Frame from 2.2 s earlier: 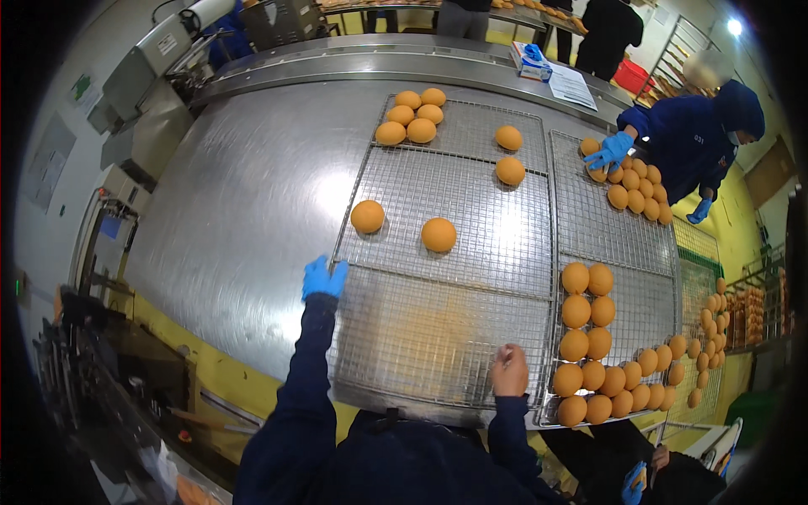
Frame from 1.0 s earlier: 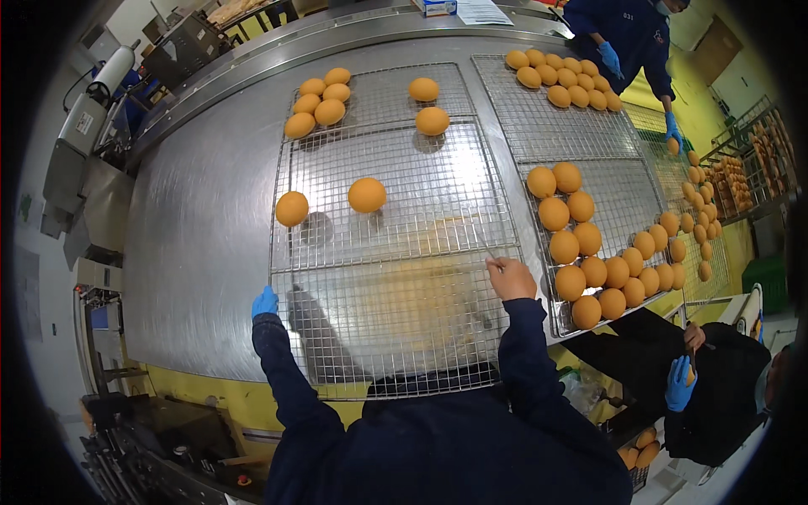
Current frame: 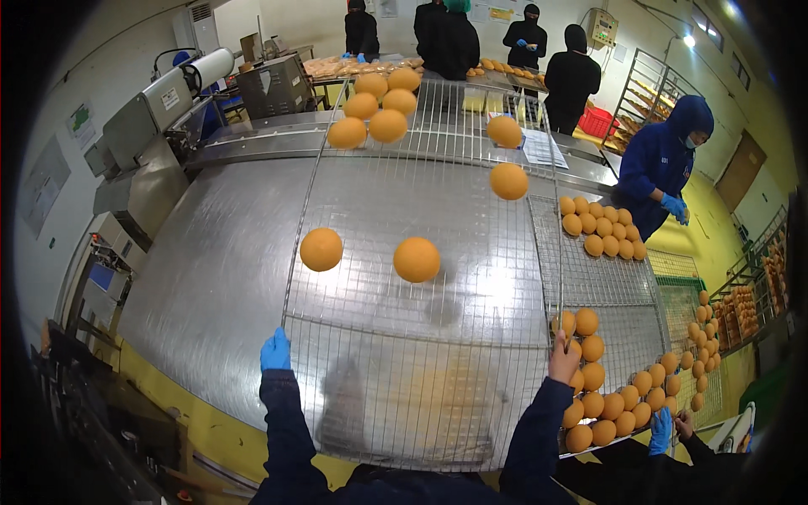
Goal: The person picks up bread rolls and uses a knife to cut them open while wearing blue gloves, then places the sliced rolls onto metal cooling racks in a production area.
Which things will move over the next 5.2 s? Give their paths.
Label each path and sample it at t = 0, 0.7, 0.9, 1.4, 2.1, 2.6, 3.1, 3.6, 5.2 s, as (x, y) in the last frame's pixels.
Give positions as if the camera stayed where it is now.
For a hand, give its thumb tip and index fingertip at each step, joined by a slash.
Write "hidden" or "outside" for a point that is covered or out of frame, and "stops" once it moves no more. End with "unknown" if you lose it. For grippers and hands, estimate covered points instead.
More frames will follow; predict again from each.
wire cooling rack: (423, 259) (422, 298) (422, 279) (417, 293) (427, 324) (437, 309) (437, 304) (448, 304) (448, 304)
small dark-handled knife: hidden (550, 345) (571, 348) (571, 357) (554, 362) (546, 340) (551, 397) (497, 463) (545, 479)
round bread roll: (417, 260) (412, 331) (411, 331) (410, 354) (410, 453) (425, 431) (429, 408) (432, 402) (479, 494)
round bread roll: (509, 182) (496, 287) (509, 277) (505, 305) (493, 445) (501, 423) (500, 398) stops
round bread roll: (505, 131) (491, 219) (503, 193) (499, 255) (493, 382) (498, 362) (498, 347) stops
round bread roll: (404, 81) (404, 167) (398, 128) (390, 163) (390, 269) (401, 257) (409, 251) stops
round bread roll: (371, 86) (374, 172) (363, 134) (356, 172) (355, 286) (368, 275) (380, 265) stops
left hand: (284, 327)/(292, 342) (290, 345)/(293, 356) (283, 344)/(289, 354) (279, 356)/(288, 366) (301, 359)/(298, 368) (318, 343)/(320, 355) (320, 334)/(322, 340) (434, 406)/(438, 383) (497, 500)/(483, 468)
right hand: (557, 331)/(552, 342) (551, 347)/(545, 360) (561, 341)/(553, 353) (563, 353)/(554, 367) (547, 362)/(542, 382) (544, 344)/(546, 358) (553, 373)/(538, 382) (511, 455)/(488, 455) (524, 476)/(537, 477)

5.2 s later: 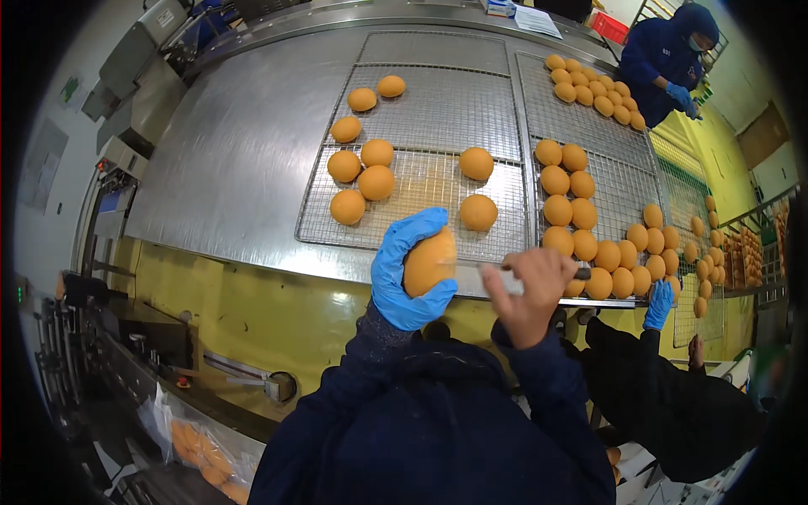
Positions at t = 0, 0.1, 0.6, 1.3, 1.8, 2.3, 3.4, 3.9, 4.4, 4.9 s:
small dark-handled knife: (518, 269) (535, 248) (472, 207) (486, 371) hidden hidden (502, 251) (463, 206) (447, 205) (490, 249)
round bread roll: (429, 263) (422, 261) (362, 244) (475, 347) outside outside hidden hidden hidden hidden
round bread roll: (477, 212) (477, 212) (477, 212) (477, 212) (477, 212) (477, 212) (459, 201) (366, 177) (371, 184) (383, 186)
left hand: (453, 277)/(430, 218) (446, 280)/(424, 222) (369, 258)/(374, 200) (454, 361)/(504, 326) (481, 381)/(523, 370) (542, 362)/(570, 349) (434, 164)/(475, 171) (343, 164)/(393, 144) (354, 178)/(395, 154) (372, 165)/(411, 157)
right hand: (490, 259)/(508, 264) (490, 251)/(510, 259) (457, 210)/(471, 225) (475, 354)/(477, 356) outside outside (486, 245)/(490, 255) (431, 210)/(439, 217) (424, 206)/(427, 215) (484, 232)/(486, 249)

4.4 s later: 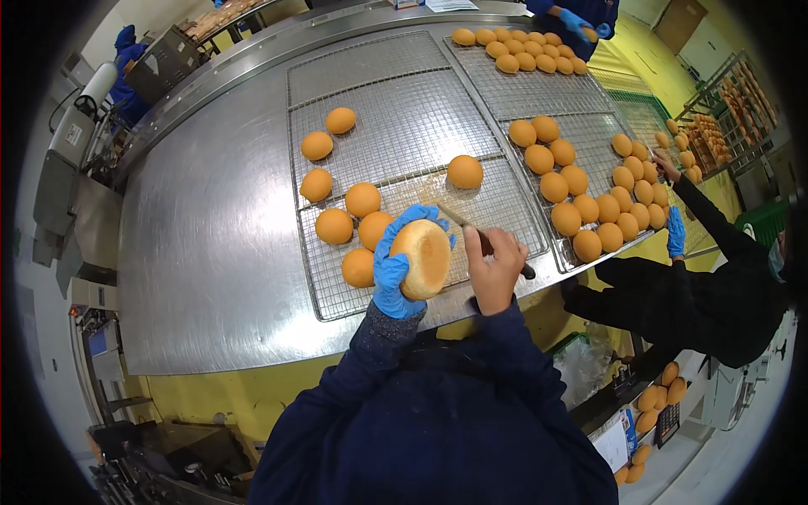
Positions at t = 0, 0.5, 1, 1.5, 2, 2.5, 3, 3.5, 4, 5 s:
small dark-handled knife: (486, 241) (518, 254) (586, 271) (631, 257) (579, 224) (522, 228) (493, 207) (483, 208) (468, 216) (475, 220)
round bread roll: (420, 259) (415, 247) (524, 212) (600, 181) stops
round bread roll: (465, 173) (465, 173) (465, 173) (465, 173) (491, 225) (453, 234) (436, 239) (426, 224) (418, 218) (419, 222)
left hand: (401, 260)/(416, 208) (386, 224)/(428, 203) (511, 189)/(516, 188) (589, 180)/(582, 163) (492, 222)/(470, 209) (414, 252)/(407, 197) (401, 241)/(403, 196) (402, 227)/(401, 189) (400, 221)/(399, 185) (442, 247)/(415, 189)
right hand: (462, 250)/(471, 258) (508, 241)/(513, 255) (581, 265)/(581, 273) (629, 255)/(627, 263) (573, 224)/(576, 229) (487, 248)/(503, 240) (453, 231)/(471, 224) (447, 218)/(463, 217) (443, 211)/(460, 209) (459, 220)/(477, 216)

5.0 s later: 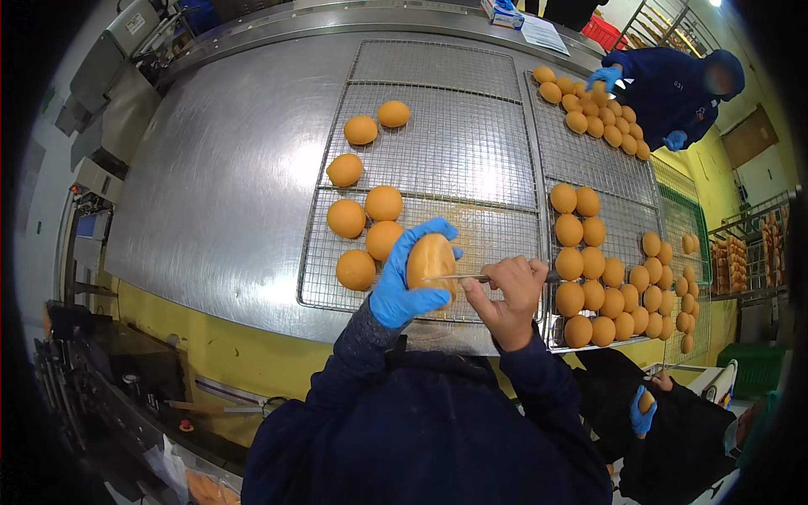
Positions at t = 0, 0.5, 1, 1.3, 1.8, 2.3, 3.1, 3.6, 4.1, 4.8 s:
small dark-handled knife: (486, 278) (521, 274) (516, 281) (500, 291) (495, 278) (519, 263) (508, 285) (538, 277) (543, 330) (600, 401)
round bread roll: (431, 266) (431, 271) (430, 275) (432, 271) (431, 268) (430, 274) (436, 284) (412, 275) (485, 272) (609, 241)
left hand: (443, 296)/(441, 224) (450, 301)/(444, 224) (450, 309)/(449, 230) (450, 305)/(447, 225) (446, 299)/(441, 221) (454, 308)/(446, 229) (395, 260)/(449, 226) (379, 235)/(444, 228) (473, 244)/(488, 245) (610, 251)/(613, 231)
right hand: (471, 271)/(489, 275) (477, 265)/(499, 265) (469, 285)/(492, 283) (470, 275)/(490, 276) (475, 267)/(491, 275) (484, 267)/(507, 275) (486, 272)/(505, 280) (524, 267)/(532, 278) (538, 319)/(536, 333) (607, 390)/(593, 398)

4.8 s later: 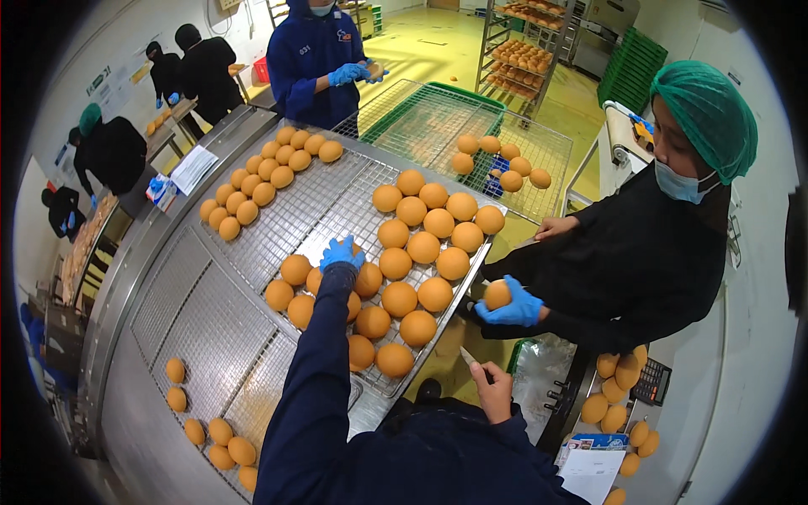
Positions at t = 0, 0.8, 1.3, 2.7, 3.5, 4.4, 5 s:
small dark-handled knife: (482, 372) (454, 370) (405, 384) (412, 480) (406, 459) (422, 380) (414, 406)
round bread roll: (175, 370) (175, 370) (175, 370) hidden (252, 354) (310, 387) (344, 398)
round bread roll: (177, 399) (177, 399) (177, 399) hidden (223, 369) (266, 393) (266, 393)
left hand: (363, 256)/(350, 239) (368, 291)/(354, 271) (340, 397)/(317, 387) unknown
right hand: (472, 364)/(475, 376) (440, 367)/(449, 374) (389, 386)/(400, 388) (406, 478)/(407, 484) (402, 458)/(405, 464) (407, 382)/(413, 384) (406, 407)/(409, 407)

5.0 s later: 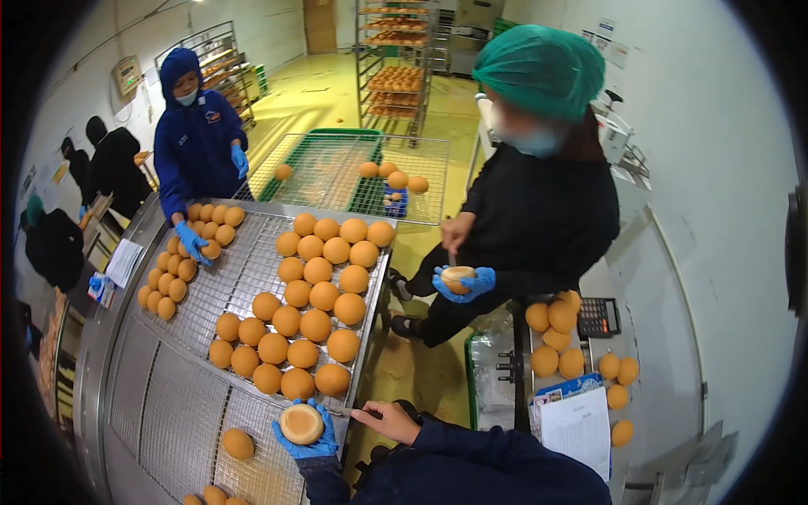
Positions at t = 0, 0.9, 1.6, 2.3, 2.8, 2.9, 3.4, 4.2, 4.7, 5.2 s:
small dark-handled knife: (364, 413) (387, 459) (374, 439) (391, 422) (389, 441) (390, 445) (370, 478) (429, 416) (393, 446) (336, 470)
round bread roll: (302, 424) (299, 471) (268, 461) (298, 465) (307, 467) (308, 468) (316, 486) (312, 468) (310, 467) (272, 504)
left hand: (272, 423)/(294, 402) (277, 447)/(304, 429) (250, 428)/(284, 402) (275, 430)/(305, 414) (280, 432)/(309, 418) (283, 432)/(313, 419) (298, 457)/(319, 425) (287, 437)/(318, 420) (284, 437)/(313, 418) (271, 483)/(275, 449)
right hand: (354, 415)/(362, 417) (378, 460)/(385, 458) (362, 440)/(374, 442) (377, 420)/(385, 416) (375, 440)/(384, 438) (376, 443)/(384, 443) (352, 480)/(363, 475) (415, 413)/(431, 392) (377, 444)/(388, 444) (315, 480)/(331, 478)

